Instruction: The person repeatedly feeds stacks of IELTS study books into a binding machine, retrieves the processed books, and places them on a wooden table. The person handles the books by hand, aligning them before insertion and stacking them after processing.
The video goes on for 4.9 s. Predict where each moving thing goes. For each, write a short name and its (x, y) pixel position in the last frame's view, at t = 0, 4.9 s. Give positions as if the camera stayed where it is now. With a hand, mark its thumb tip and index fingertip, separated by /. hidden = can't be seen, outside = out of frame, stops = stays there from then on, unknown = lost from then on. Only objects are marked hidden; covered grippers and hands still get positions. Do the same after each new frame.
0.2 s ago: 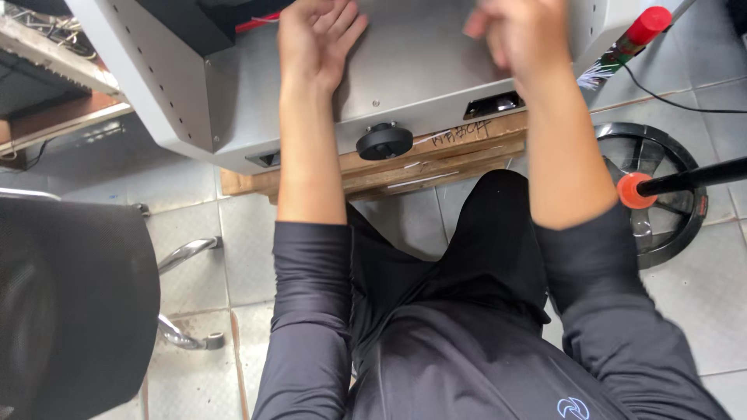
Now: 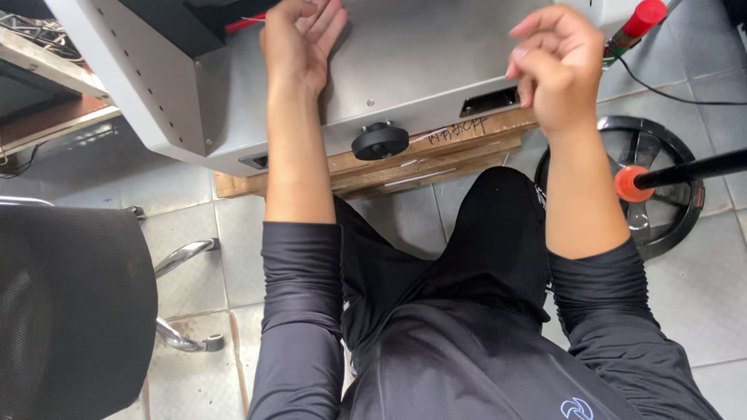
right hand: (525, 50)/(521, 37) (537, 80)/(527, 78)

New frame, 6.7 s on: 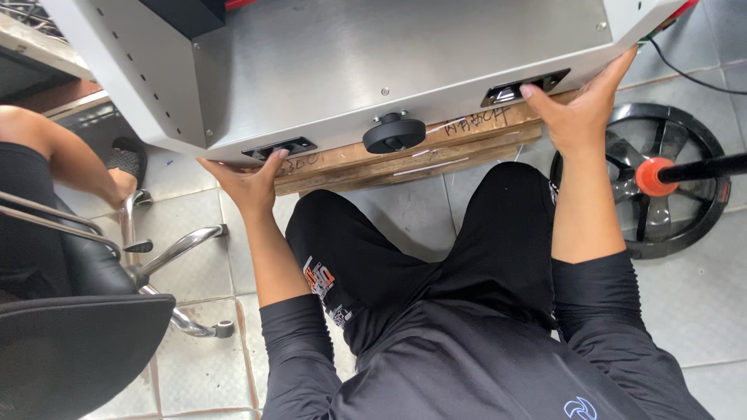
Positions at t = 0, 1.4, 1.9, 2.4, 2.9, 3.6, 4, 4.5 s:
left hand: (284, 150)/(209, 136) (268, 136)/(196, 129) stops
right hand: (532, 97)/(620, 36) (519, 86)/(605, 35) (516, 83)/(599, 33) (518, 84)/(603, 35) (508, 85)/(580, 42) stops

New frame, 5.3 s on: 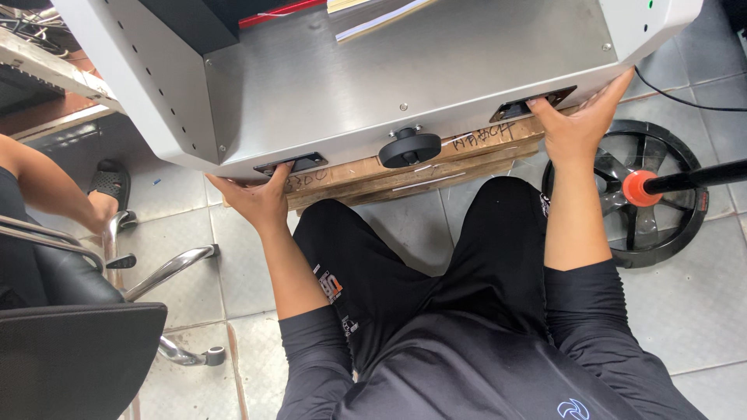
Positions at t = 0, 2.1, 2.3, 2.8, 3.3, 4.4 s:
bunch of trimmed paper strips: (379, 12) hidden (383, 19) (384, 31) (442, 59) hidden
left hand: (288, 158)/(211, 151) (282, 168)/(214, 156) (281, 169)/(215, 158) (281, 171)/(213, 159) (282, 171)/(214, 159) (276, 181)/(215, 164)

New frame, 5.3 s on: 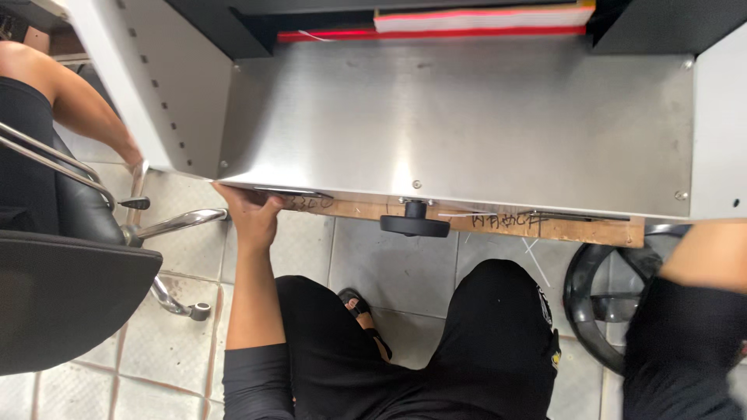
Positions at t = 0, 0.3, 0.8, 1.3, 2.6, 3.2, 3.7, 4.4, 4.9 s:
stack of yellow Writing IELTS books: (481, 20) (481, 20) (481, 20) (481, 20) (481, 20) (481, 20) (481, 20) (478, 36) (459, 41)
small white paper scrap: (313, 36) (313, 36) (299, 34) (297, 57) (477, 91) hidden hidden hidden hidden
left hand: (277, 205)/(231, 159) (283, 194)/(230, 155) (273, 202)/(220, 163) (267, 215)/(217, 172) (284, 192)/(249, 158) (262, 227)/(257, 227) (401, 69)/(357, 63) (393, 62)/(360, 70) (342, 83)/(320, 68)
right hand: (704, 202)/(714, 193) (616, 252)/(630, 233) (234, 111)/(259, 47) (251, 149)/(258, 107) (460, 168)/(464, 144) outside (574, 169)/(576, 155) (553, 136)/(591, 60) (540, 144)/(553, 64)

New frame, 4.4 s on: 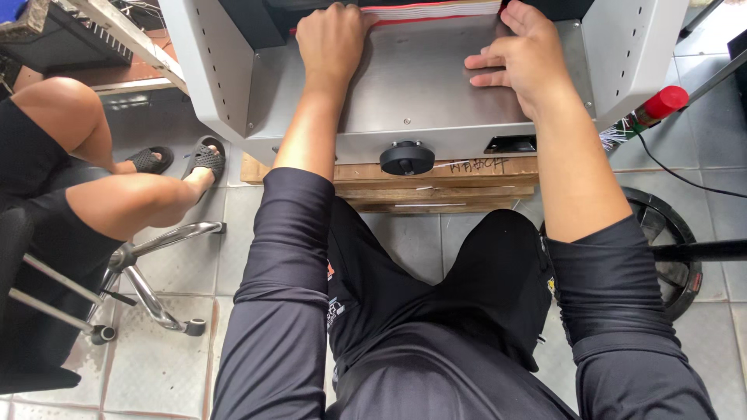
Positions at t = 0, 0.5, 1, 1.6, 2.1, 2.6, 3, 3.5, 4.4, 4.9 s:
stack of yellow Writing IELTS books: (432, 10) (418, 15) (417, 16) (389, 21) (403, 39) (418, 87) (414, 92) (453, 133) outside hidden
left hand: (377, 16)/(352, 24) (340, 33)/(322, 25) (341, 34)/(328, 17) (332, 33)/(314, 17) (339, 77)/(334, 83) (339, 171)/(339, 167) (354, 150)/(366, 161) (390, 196)/(385, 210) outside unknown
right hand: (493, 47)/(509, 1) (485, 52)/(486, 5) (493, 47)/(485, 14) (475, 29)/(469, 18) (498, 71)/(485, 66) (513, 168)/(502, 162) (477, 149)/(464, 175) (524, 187)/(501, 202) outside unknown

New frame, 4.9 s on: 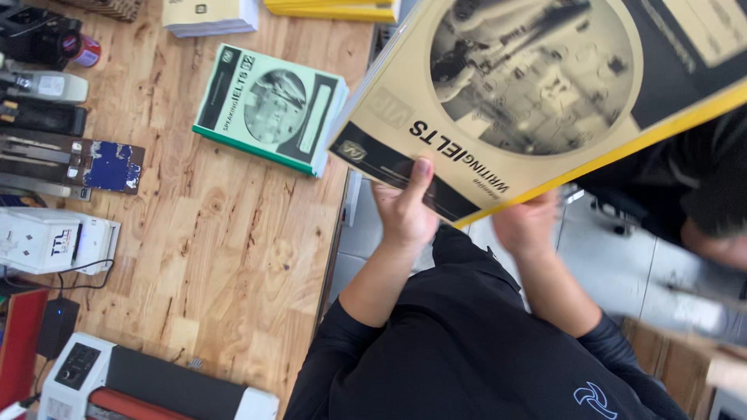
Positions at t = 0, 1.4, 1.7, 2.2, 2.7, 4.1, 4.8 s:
stack of yellow Writing IELTS books: (543, 76) outside outside outside stops
stack of green Speaking IELTS books: (271, 108) (289, 121) (283, 111) (276, 102) (262, 84) (262, 61) outside
left hand: (427, 163)/(408, 140) (257, 133)/(216, 142) (260, 130)/(248, 139) (258, 122)/(243, 131) (260, 85)/(226, 114) (254, 60)/(227, 77) (256, 60)/(229, 59)
right hand: (501, 173)/(523, 138) outside outside outside (304, 78)/(295, 46) (308, 69)/(304, 43) (279, 3)/outside

